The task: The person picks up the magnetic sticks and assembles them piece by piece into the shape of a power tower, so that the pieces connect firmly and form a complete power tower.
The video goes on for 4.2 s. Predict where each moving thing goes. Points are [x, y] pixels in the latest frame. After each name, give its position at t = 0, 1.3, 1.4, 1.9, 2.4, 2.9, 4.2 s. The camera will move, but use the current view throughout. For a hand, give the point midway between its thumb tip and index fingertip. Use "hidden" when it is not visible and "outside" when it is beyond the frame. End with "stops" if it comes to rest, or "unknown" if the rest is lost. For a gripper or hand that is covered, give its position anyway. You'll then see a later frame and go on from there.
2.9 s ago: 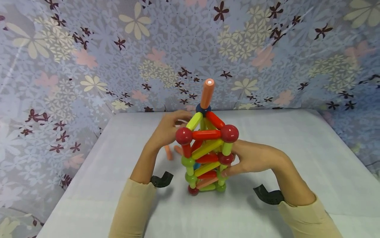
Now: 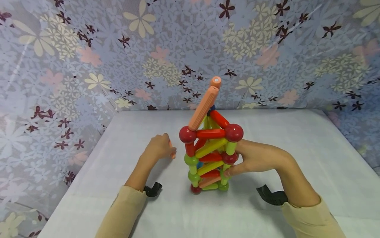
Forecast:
peach magnetic stick: [216, 84] [216, 84] [216, 84] [216, 84] [215, 79] [207, 81] [210, 84]
peach magnetic stick: [204, 108] [204, 108] [204, 108] [202, 104] [201, 101] [202, 102] [201, 105]
peach magnetic stick: [172, 149] [229, 113] [231, 112] [227, 107] [222, 104] stops
left hand: [176, 147] [237, 108] [241, 107] [236, 96] [226, 90] [220, 95] unknown

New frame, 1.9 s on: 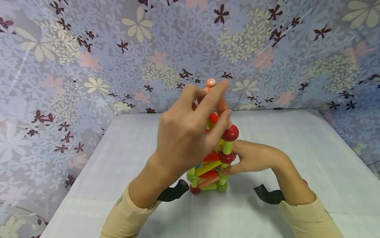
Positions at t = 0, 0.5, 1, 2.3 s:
left hand: [230, 97] [221, 91] [215, 96] unknown

